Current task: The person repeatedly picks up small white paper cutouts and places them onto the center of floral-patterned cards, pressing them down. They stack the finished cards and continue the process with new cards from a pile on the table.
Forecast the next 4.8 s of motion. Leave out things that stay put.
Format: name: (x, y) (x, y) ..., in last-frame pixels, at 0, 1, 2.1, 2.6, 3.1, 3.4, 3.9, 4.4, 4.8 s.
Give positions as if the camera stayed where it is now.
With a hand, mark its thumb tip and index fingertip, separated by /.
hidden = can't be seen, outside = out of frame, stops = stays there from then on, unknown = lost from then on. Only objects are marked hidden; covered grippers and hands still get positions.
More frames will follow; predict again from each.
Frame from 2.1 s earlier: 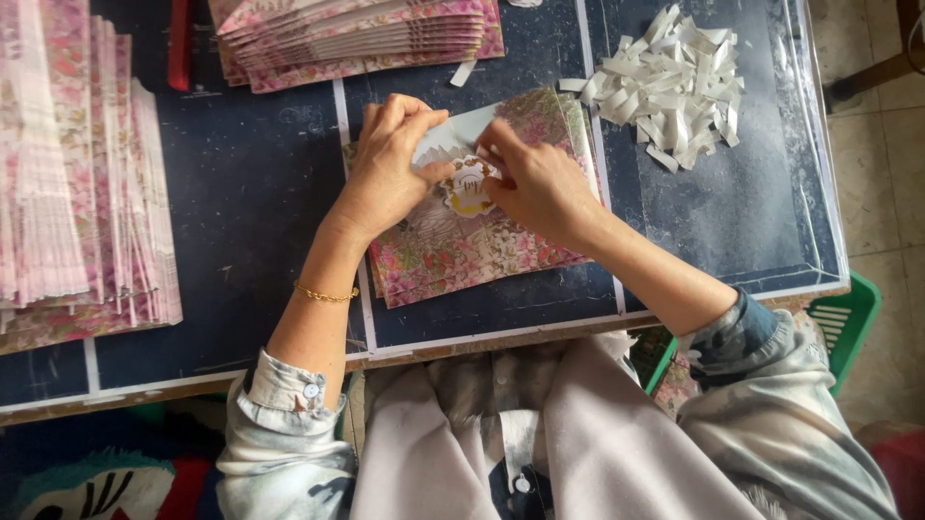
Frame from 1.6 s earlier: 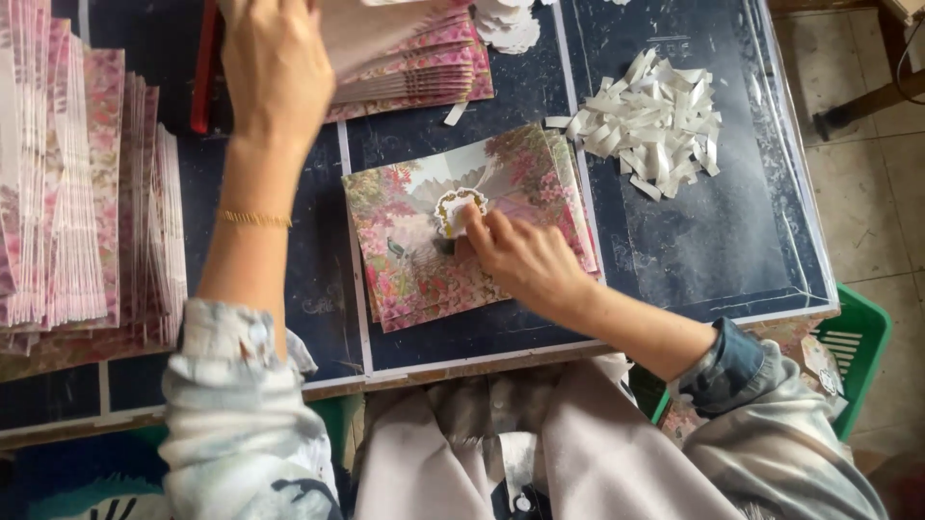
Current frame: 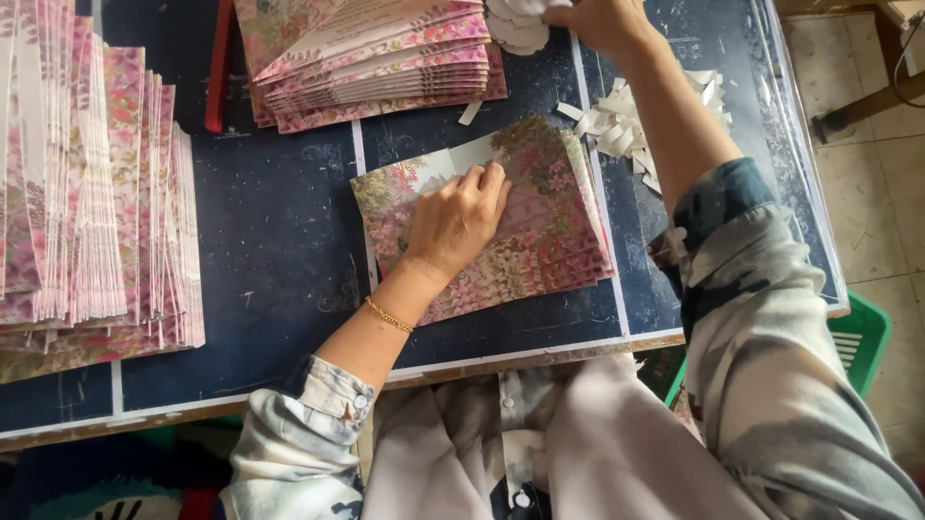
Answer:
small pink craft knife: hidden (586, 20) (501, 162) (598, 93) (561, 123) (539, 141) (512, 174) (507, 181) (502, 178)
white and gold paper cutout: hidden (519, 23) (500, 144) (506, 161) (492, 155) (495, 184) (482, 206) stops
left hand: (505, 181)/(492, 173) (502, 174)/(485, 182) (485, 177)/(480, 191) (497, 180)/(491, 196) (491, 171)/(510, 162) (436, 165)/(458, 139) (456, 162)/(434, 158) (457, 163)/(441, 157) (467, 206)/(459, 156)

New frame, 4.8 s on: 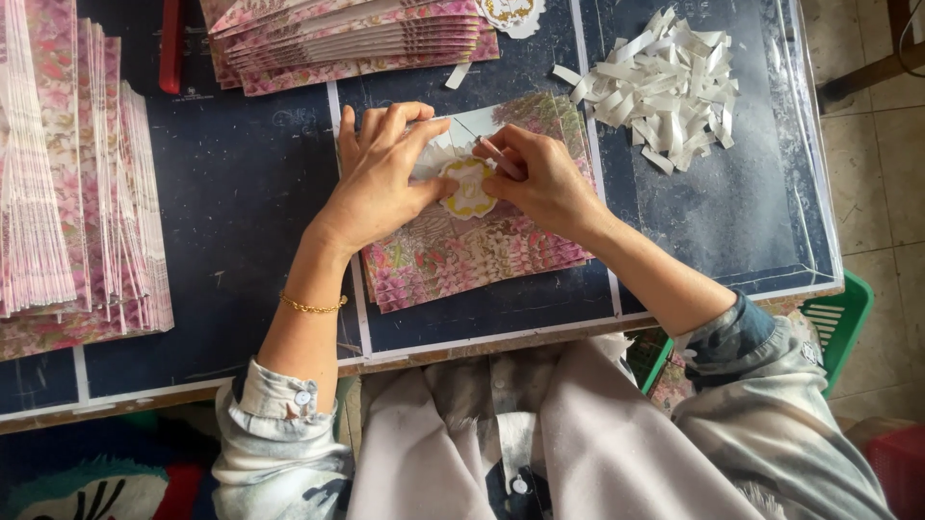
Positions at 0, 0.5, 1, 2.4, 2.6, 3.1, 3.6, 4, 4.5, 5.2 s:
small pink craft knife: (494, 153) (484, 156) (483, 154) (472, 158) (462, 184) (555, 208) outside (536, 1) outside (545, 27)
pink floral folded card: (332, 7) (332, 7) (332, 7) outside (402, 28) (460, 183) (464, 199) stops
white and gold paper cutout: (509, 6) (509, 6) (509, 6) (509, 6) (509, 6) (509, 6) (509, 6) (519, 21) (542, 19) (527, 38)
left hand: (456, 184)/(448, 129) (462, 201)/(445, 124) (457, 197)/(417, 116) outside (382, 48)/outside (437, 232)/(437, 180) (495, 146)/(468, 166) (488, 150)/(467, 163) (486, 144)/(466, 165) (478, 136)/(463, 168)
right hand: (489, 183)/(494, 169) (485, 189)/(480, 167) (477, 184)/(490, 161) (462, 201)/(491, 162) (465, 205)/(484, 174) (546, 237)/(538, 224) (522, 23)/outside (521, 40)/outside (550, 19)/(594, 14) (524, 33)/(559, 38)

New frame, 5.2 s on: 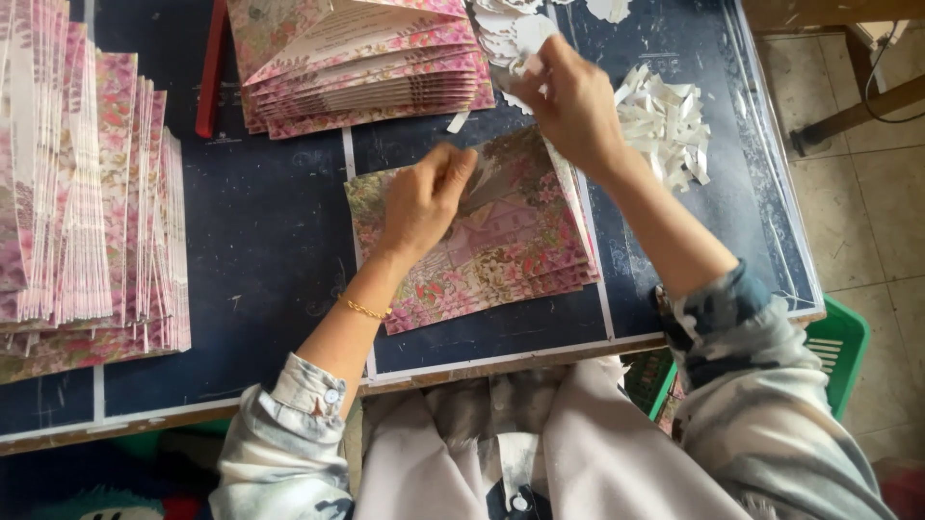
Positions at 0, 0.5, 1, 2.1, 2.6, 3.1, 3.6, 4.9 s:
small pink craft knife: (532, 72) (518, 139) (491, 142) (582, 138) (525, 152) (494, 183) (482, 185) (454, 215)
pink floral folded card: (347, 23) (347, 23) (347, 23) (347, 23) (347, 23) (347, 23) (347, 23) (385, 33)
white and gold paper cutout: (515, 81) (458, 126) (485, 130) (490, 140) (480, 182) (462, 212) stops
left hand: (473, 163)/(460, 192) (448, 147)/(452, 163) (458, 151)/(463, 171) (463, 159)/(462, 179) (420, 152)/(434, 136) (424, 161)/(432, 127) (424, 163)/(433, 129) (315, 28)/outside
right hand: (514, 77)/(544, 81) (500, 152)/(507, 127) (507, 165)/(491, 121) (559, 149)/(588, 135) (497, 173)/(516, 188) (484, 207)/(521, 197) (477, 206)/(509, 200) (461, 215)/(469, 209)

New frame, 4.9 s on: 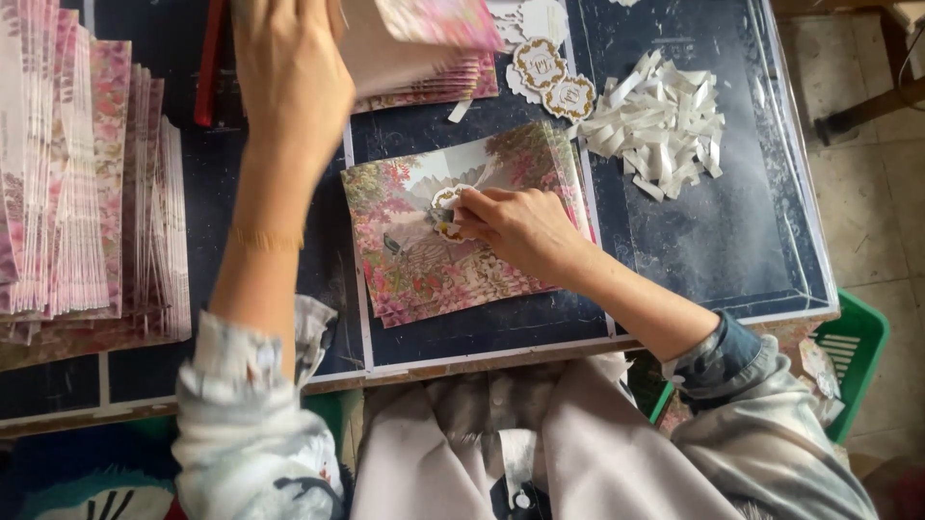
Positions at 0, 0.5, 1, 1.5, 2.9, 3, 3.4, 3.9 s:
small pink craft knife: (451, 214) (513, 241) (569, 42) (536, 96) (476, 159) (466, 164) (479, 163) (466, 172)
pink floral folded card: (373, 29) (446, 192) (447, 210) (443, 222) stops
white and gold paper cutout: (539, 64) (539, 64) (539, 68) (502, 122) (479, 132) (473, 134) (445, 201) (445, 207)
left hand: (307, 22)/outside (406, 250)/(411, 182) (494, 198)/(465, 191) (465, 130)/(482, 154) (469, 145)/(467, 107) (457, 142)/(468, 114) (412, 115)/(420, 93) (417, 117)/(425, 94)
right hand: (458, 214)/(467, 207) (510, 268)/(529, 266) (541, 77)/(584, 69) (529, 112)/(542, 109) (487, 173)/(491, 137) (486, 154)/(493, 148) (470, 180)/(504, 174) (463, 186)/(479, 182)

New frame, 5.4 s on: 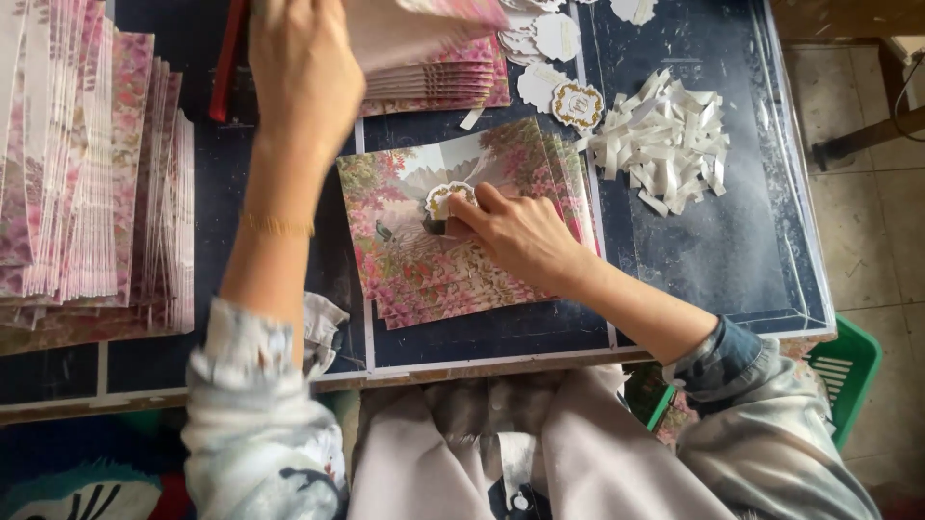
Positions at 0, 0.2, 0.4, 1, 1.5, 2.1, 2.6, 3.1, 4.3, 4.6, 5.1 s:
small pink craft knife: (445, 225) (463, 262) (518, 323) (590, 91) (527, 150) (502, 137) (643, 75) (507, 138) (488, 177) (484, 175) (468, 179)
pink floral folded card: (387, 23) (438, 114) (463, 187) (457, 213) stops
white and gold paper cutout: (577, 105) (577, 105) (577, 105) (572, 105) (502, 139) (493, 120) (489, 124) (482, 135) (466, 204) stops
left hand: (328, 45)/outside (392, 166)/(396, 106) (407, 242)/(423, 187) (506, 198)/(489, 185) (486, 143)/(492, 163) (487, 141)/(485, 155) (479, 140)/(481, 160) (444, 127)/(470, 146) (443, 207)/(454, 138) (446, 209)/(455, 139) (422, 176)/(431, 122)
right hand: (457, 227)/(455, 203) (482, 249)/(466, 234) (504, 320)/(507, 310) (573, 124)/(614, 101) (530, 153)/(543, 148) (518, 151)/(498, 111) (644, 89)/(636, 64) (519, 139)/(525, 147) (483, 207)/(479, 178) (487, 206)/(483, 181) (474, 206)/(482, 184)

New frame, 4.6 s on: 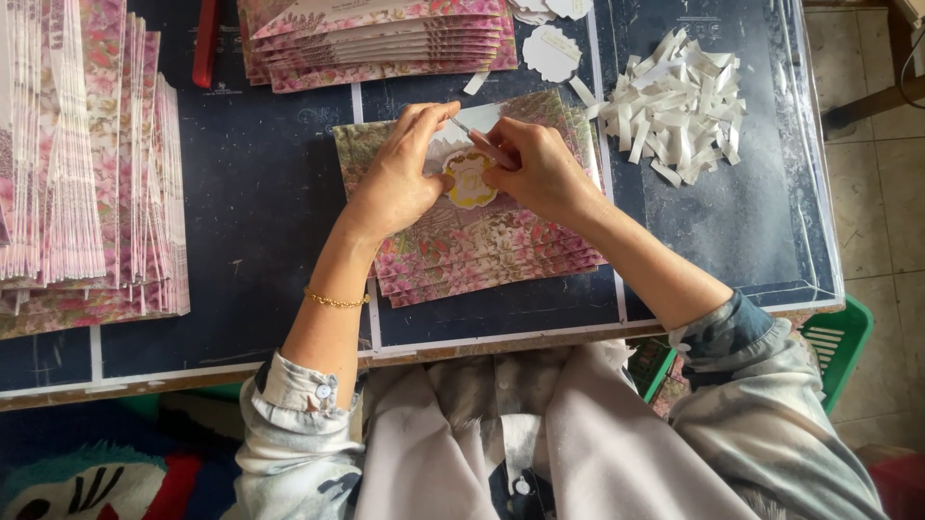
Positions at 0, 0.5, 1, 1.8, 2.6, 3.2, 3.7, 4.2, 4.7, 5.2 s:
small pink craft knife: (488, 147) (472, 151) (461, 202) (582, 28) hidden hidden (531, 72) (649, 69) (479, 126) (521, 125)
pink floral folded card: (367, 9) (367, 9) (420, 104) (463, 180) (465, 200) stops
white and gold paper cutout: hidden hidden hidden hidden hidden (562, 31) (478, 68) (502, 85) (494, 103) (489, 162)
left hand: (449, 183)/(459, 108) (424, 148)/(433, 89) unknown
right hand: (492, 180)/(488, 153) (479, 180)/(486, 157) (486, 194)/(475, 178) (548, 73)/(595, 47) (579, 55)/(617, 13) (566, 19)/(572, 23) (523, 100)/(523, 40) (640, 73)/(637, 43) (508, 127)/(511, 122) (505, 162)/(515, 175)

